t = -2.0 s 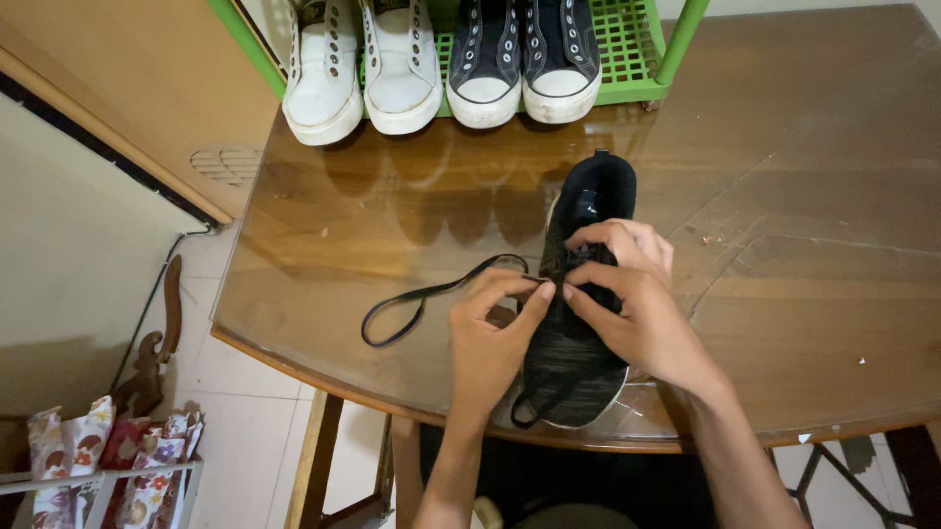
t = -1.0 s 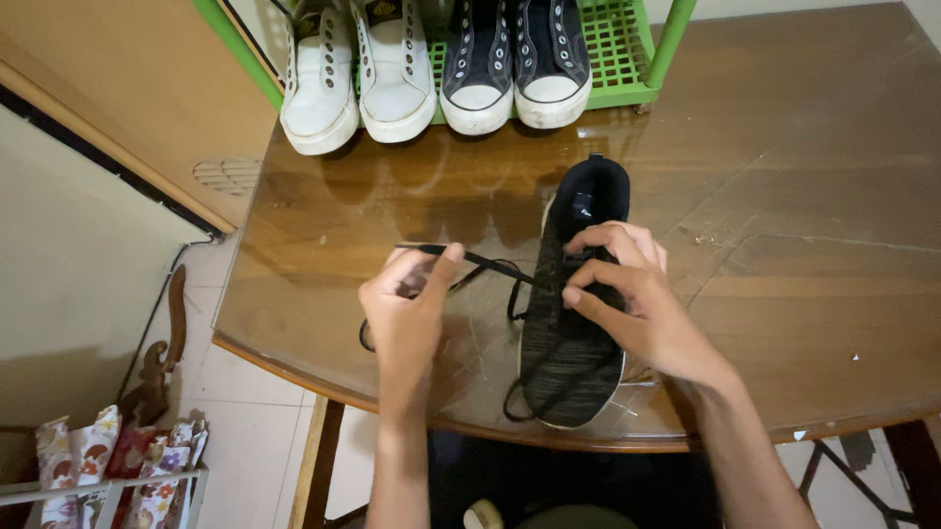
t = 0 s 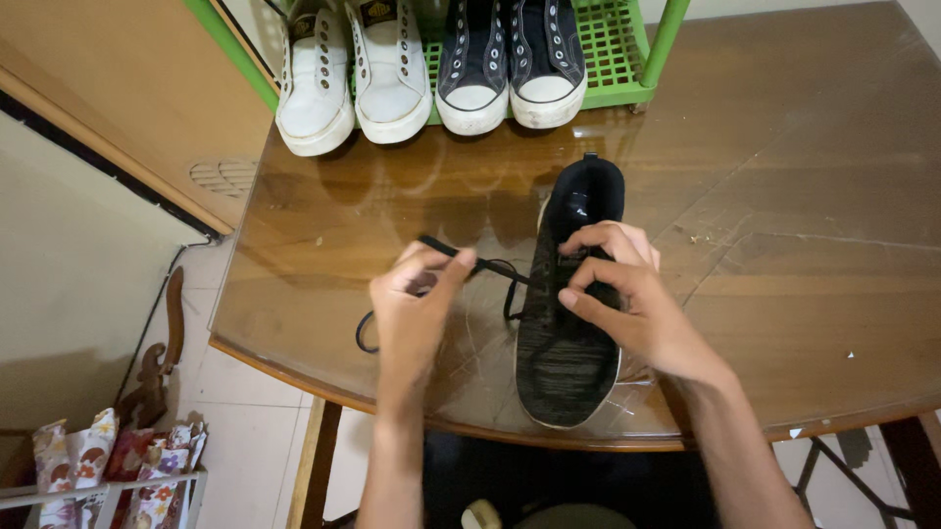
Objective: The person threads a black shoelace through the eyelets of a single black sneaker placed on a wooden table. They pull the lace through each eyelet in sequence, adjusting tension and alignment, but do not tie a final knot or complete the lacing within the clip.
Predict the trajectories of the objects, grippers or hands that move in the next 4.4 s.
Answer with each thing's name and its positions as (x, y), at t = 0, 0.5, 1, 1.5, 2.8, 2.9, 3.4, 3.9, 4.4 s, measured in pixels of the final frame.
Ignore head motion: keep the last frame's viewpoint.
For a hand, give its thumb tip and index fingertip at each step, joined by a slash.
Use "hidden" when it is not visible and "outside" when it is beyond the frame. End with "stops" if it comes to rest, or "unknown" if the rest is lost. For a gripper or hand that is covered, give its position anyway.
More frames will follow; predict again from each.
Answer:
left hand: (471, 259)/(466, 270) (466, 279)/(474, 267) (536, 291)/(529, 286) (542, 287)/(533, 287) (535, 284)/(543, 289) stops
right hand: (562, 302)/(575, 307) (563, 303)/(574, 304) (560, 304)/(568, 302) (561, 303)/(566, 298) (589, 326)/(585, 318) (596, 333)/(593, 323) (604, 331)/(605, 340) (616, 310)/(629, 342) (613, 335)/(615, 330)

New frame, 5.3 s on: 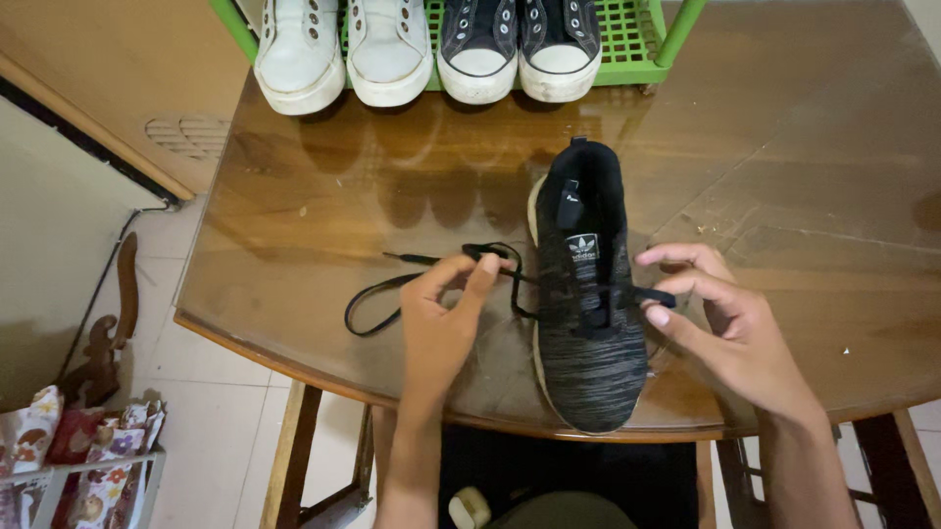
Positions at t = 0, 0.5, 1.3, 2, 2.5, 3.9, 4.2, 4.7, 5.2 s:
black flat shoelace: (497, 264) (493, 267) (483, 274) (445, 260) (444, 259) (443, 265) (443, 265) (481, 304) (491, 319)
left hand: (492, 262)/(501, 268) (458, 260)/(469, 267) (411, 259)/(425, 295) (538, 291)/(528, 285) (510, 276)/(512, 288) (526, 333)/(516, 326) (536, 360)/(511, 366) (558, 438)/(563, 433) (591, 397)/(614, 371)
right hand: (654, 323)/(648, 315) (639, 330)/(630, 297) (636, 318)/(628, 261) (650, 308)/(617, 256) (611, 296)/(594, 262) (600, 300)/(587, 280) (581, 323)/(583, 284) (581, 354)/(570, 326) (624, 432)/(621, 405)

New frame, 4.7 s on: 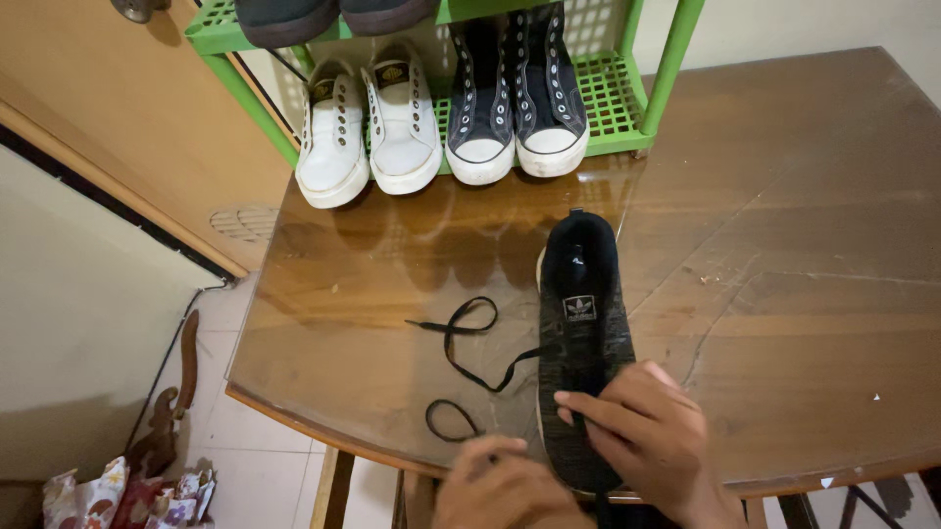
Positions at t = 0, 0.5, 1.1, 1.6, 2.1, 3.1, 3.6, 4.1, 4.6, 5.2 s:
black flat shoelace: (478, 378) (489, 390) (502, 393) (518, 383) (557, 438) (536, 403) (540, 403) (535, 402) (537, 403) (489, 336)
left hand: (567, 502)/(572, 497) (594, 460)/(612, 434) (576, 469)/(593, 447) (539, 456)/(559, 434) (518, 440)/(527, 407) outside/(602, 502) (578, 515)/(583, 481) (609, 507)/(603, 492) (553, 469)/(555, 463) (595, 358)/(594, 347)
right hand: (585, 417)/(569, 391) (635, 496)/(628, 467) outside (889, 432)/(853, 416) (896, 438)/(847, 408) (728, 506)/(714, 500) (744, 480)/(739, 483) (619, 519)/(615, 511) (632, 433)/(627, 418) (606, 359)/(626, 343)

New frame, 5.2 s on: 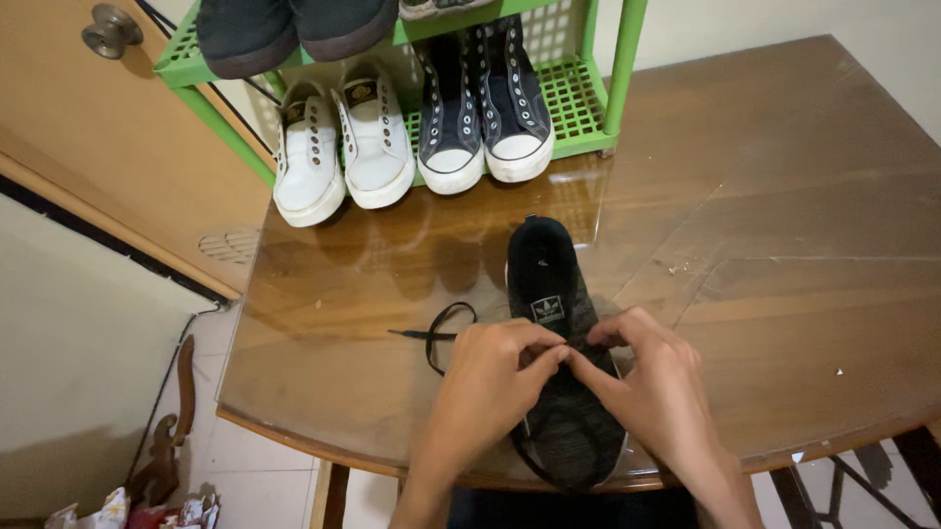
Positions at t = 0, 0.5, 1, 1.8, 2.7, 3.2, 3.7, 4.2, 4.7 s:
black flat shoelace: (448, 338) (454, 343) (447, 340) (446, 337) (443, 340) (494, 365) (500, 388) (500, 388) (582, 343)
left hand: (563, 353)/(563, 343) (584, 349)/(582, 348) (576, 352)/(569, 343) (563, 348)/(556, 348) (553, 365)/(548, 360) (502, 395)/(499, 391) (437, 456)/(435, 457) (421, 443)/(423, 456) (520, 391)/(517, 392)
right hand: (578, 353)/(598, 337) (601, 355)/(595, 347) (601, 355)/(592, 348) (615, 331)/(606, 328) (593, 347)/(588, 342) (602, 343)/(595, 339) (612, 336)/(607, 333) (655, 309)/(651, 304) (897, 241)/(899, 242)

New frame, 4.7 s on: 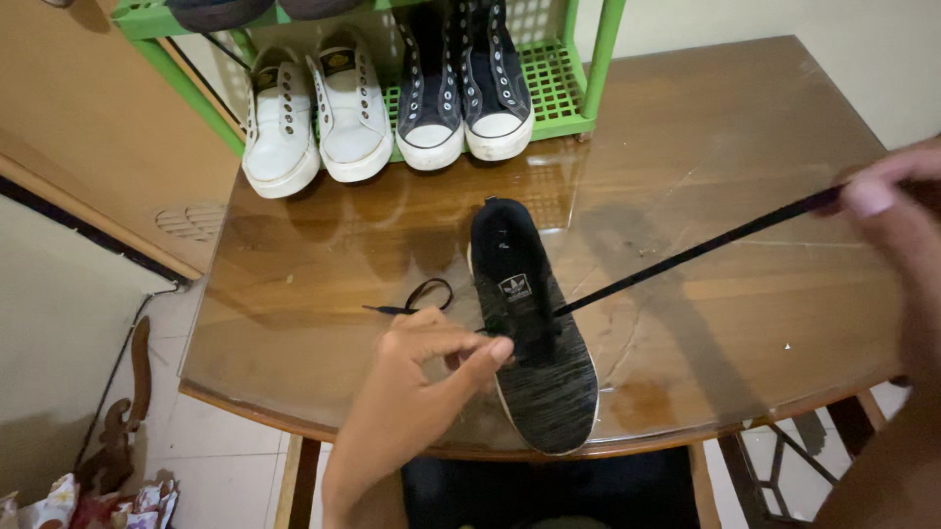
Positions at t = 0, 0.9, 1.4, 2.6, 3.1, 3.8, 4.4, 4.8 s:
black flat shoelace: (566, 309) (541, 326) (535, 321) (565, 306) (570, 304) (535, 324) stops
left hand: (507, 352)/(502, 355) (512, 360)/(505, 355) (507, 357)/(502, 352) (534, 317)/(533, 293) (510, 321)/(493, 314) (499, 328)/(490, 330) (497, 327)/(494, 330) (494, 330)/(486, 325)
right hand: (854, 212)/(855, 214) (576, 318)/(580, 340) (580, 302)/(580, 296) (673, 251)/(671, 246) (697, 234)/(689, 236) (561, 318)/(569, 322) (564, 316)/(568, 319) (568, 316)/(571, 315)

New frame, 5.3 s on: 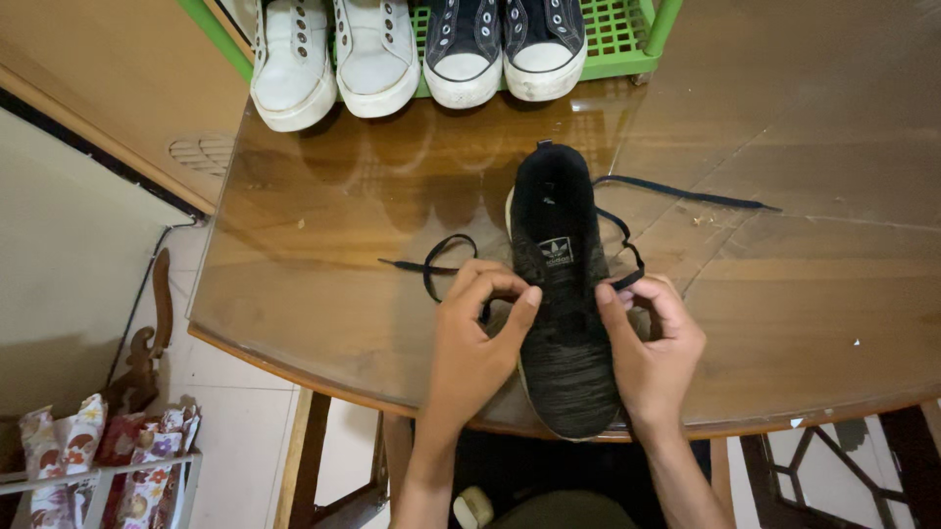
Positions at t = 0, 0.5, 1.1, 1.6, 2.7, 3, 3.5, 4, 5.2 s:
black flat shoelace: (563, 294) (562, 291) (560, 291) (561, 292) (575, 290) (593, 297) (617, 305) (587, 286) (543, 367)
left hand: (537, 296)/(527, 292) (528, 296)/(517, 285) (513, 294)/(507, 291) (510, 294)/(506, 292) (634, 316)/(622, 295) (623, 316)/(621, 301) (561, 325)/(555, 305) (621, 381)/(618, 348) (486, 424)/(486, 417)
right hand: (604, 289)/(609, 284) (610, 287)/(614, 283) (615, 286)/(622, 284) (621, 288)/(626, 286) (654, 315)/(647, 299) (682, 316)/(662, 308) (770, 291)/(744, 279) (640, 353)/(632, 338) (837, 233)/(801, 235)

